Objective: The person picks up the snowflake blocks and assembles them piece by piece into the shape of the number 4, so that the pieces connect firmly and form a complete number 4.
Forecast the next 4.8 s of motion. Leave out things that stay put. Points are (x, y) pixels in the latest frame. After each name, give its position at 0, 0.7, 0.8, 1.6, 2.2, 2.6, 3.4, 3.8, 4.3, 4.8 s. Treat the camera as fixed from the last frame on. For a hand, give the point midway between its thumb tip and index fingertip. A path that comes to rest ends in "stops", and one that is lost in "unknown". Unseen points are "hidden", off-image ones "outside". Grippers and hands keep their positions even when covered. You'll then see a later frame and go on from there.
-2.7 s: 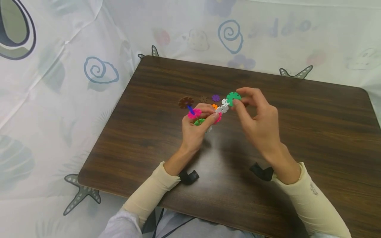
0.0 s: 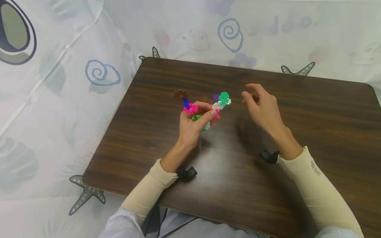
white snowflake block: (229, 102) (229, 102) (229, 102) (230, 106) (231, 108) (234, 101) (233, 95) (220, 93) (221, 91) (223, 90)
right hand: (240, 89) (233, 92) (231, 94) (223, 101) (225, 107) (229, 98) (227, 92) (217, 90) (217, 87) (217, 85)

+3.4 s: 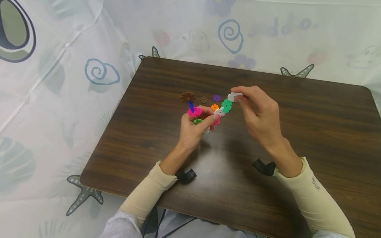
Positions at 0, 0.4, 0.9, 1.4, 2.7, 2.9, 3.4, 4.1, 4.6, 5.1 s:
multicolored snowflake block assembly: (202, 116) (193, 113) (194, 112) (193, 111) (207, 108) (205, 108) (204, 111) (206, 111) (205, 113) (192, 110)
teal green snowflake block: (226, 106) (218, 103) (219, 101) (218, 100) (230, 92) (228, 92) (232, 96) (231, 96) (227, 99) (214, 95)
white snowflake block: (234, 97) (221, 94) (223, 92) (224, 91) (237, 83) (234, 82) (239, 87) (238, 87) (233, 90) (219, 86)
left hand: (211, 115) (204, 113) (205, 110) (204, 108) (212, 99) (209, 101) (213, 106) (211, 110) (213, 109) (201, 105)
right hand: (228, 93) (218, 91) (219, 88) (219, 86) (203, 124) (202, 124) (204, 124) (205, 126) (205, 129) (214, 117)

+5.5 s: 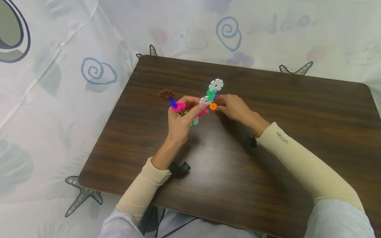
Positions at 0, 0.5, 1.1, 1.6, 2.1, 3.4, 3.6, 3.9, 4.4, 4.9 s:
multicolored snowflake block assembly: (189, 109) (191, 110) (192, 110) (193, 110) (197, 113) (192, 111) (189, 110) (191, 111) stops
teal green snowflake block: (211, 95) (213, 94) (214, 95) (215, 96) (220, 99) (211, 98) (209, 97) (210, 97) stops
white snowflake block: (216, 85) (218, 84) (219, 85) (220, 87) (225, 90) (214, 88) (211, 87) (213, 87) (216, 89) (216, 89)
orange snowflake block: (213, 106) (215, 106) (223, 103) (227, 103) (224, 108) (217, 104) (215, 104) (217, 104) stops
left hand: (198, 104) (199, 103) (202, 104) (202, 105) (206, 108) (201, 106) (198, 106) (200, 106) stops
right hand: (210, 105) (209, 108) (215, 105) (222, 100) (220, 104) (215, 97) (216, 99) (217, 99) (208, 106) (203, 110)

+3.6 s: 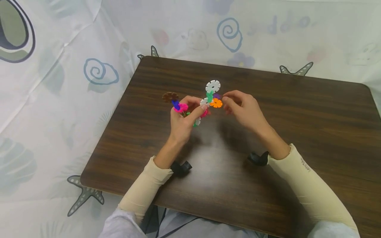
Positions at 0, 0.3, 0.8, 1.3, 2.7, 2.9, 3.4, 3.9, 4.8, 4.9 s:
multicolored snowflake block assembly: (190, 110) (192, 110) (194, 112) (193, 112) (188, 110) (189, 110) (189, 111) (189, 111) (200, 104) (202, 102)
teal green snowflake block: (210, 97) (211, 97) (213, 99) (213, 99) (207, 96) (207, 96) (207, 98) (207, 99) (221, 102) (222, 102)
white snowflake block: (213, 87) (214, 87) (217, 89) (217, 89) (209, 86) (210, 86) (209, 88) (210, 89) (229, 97) (231, 98)
orange snowflake block: (216, 103) (218, 104) (219, 105) (219, 105) (212, 102) (212, 102) (213, 105) (214, 106) (217, 112) (217, 112)
white snowflake block: hidden hidden hidden hidden (226, 101) (226, 103) (224, 105) (223, 106) (221, 115) (220, 117)
right hand: (217, 98) (218, 99) (208, 106) (204, 110) (224, 101) (224, 102) (222, 104) (219, 106) (217, 117) (215, 119)

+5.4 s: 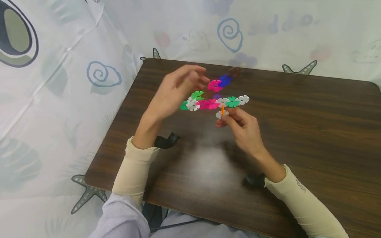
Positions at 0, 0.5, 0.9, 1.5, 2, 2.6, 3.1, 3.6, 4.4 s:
multicolored snowflake block assembly: (210, 97) (212, 90) (204, 91) (190, 89) (194, 89) (196, 91) (195, 91) (194, 92) (201, 95)
teal green snowflake block: (233, 102) (237, 99) (227, 100) (213, 95) (217, 96) (219, 98) (217, 99) (215, 100) (219, 102)
white snowflake block: (243, 100) (248, 97) (237, 100) (223, 94) (226, 94) (228, 97) (226, 99) (224, 100) hidden
orange snowflake block: (223, 110) (225, 106) (216, 109) (203, 103) (206, 103) (209, 106) (206, 107) (205, 108) (213, 108)
white snowflake block: (222, 115) (223, 112) (215, 114) (202, 108) (205, 108) (207, 110) (205, 112) (204, 112) (212, 112)
purple snowflake block: (217, 97) hidden hidden hidden hidden (219, 106) (226, 99) (236, 88) (217, 91)
left hand: (197, 74) (208, 104) (206, 101) (195, 97) (198, 98) (199, 101) (198, 102) (197, 103) (204, 102)
right hand: (217, 116) (216, 113) (209, 116) (220, 102) (214, 97) (216, 104) (223, 100) (232, 85) (215, 91)

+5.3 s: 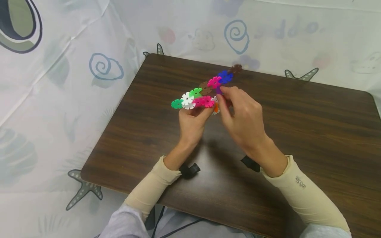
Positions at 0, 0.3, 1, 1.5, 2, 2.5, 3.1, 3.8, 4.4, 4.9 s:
teal green snowflake block: hidden hidden (220, 101) (220, 101) (222, 104) (223, 105) (223, 105) (221, 102) (225, 106) (225, 108)
white snowflake block: hidden hidden (229, 100) (229, 100) (231, 104) (233, 105) (232, 105) (230, 102) (234, 106) (234, 108)
white snowflake block: (216, 112) (215, 113) (209, 112) (208, 112) (210, 114) (212, 115) (211, 116) (210, 114) (212, 117) (214, 118)
purple snowflake block: (218, 91) (216, 93) (212, 95) (212, 94) (214, 97) (216, 98) (215, 98) (214, 95) (217, 98) (218, 102)
brown snowflake block: hidden hidden hidden hidden hidden hidden (235, 95) (237, 86) (226, 90) (221, 92)
right hand: (213, 94) (211, 96) (233, 95) (221, 100) (210, 99) (209, 100) (225, 97) (235, 85) (226, 90) (221, 90)

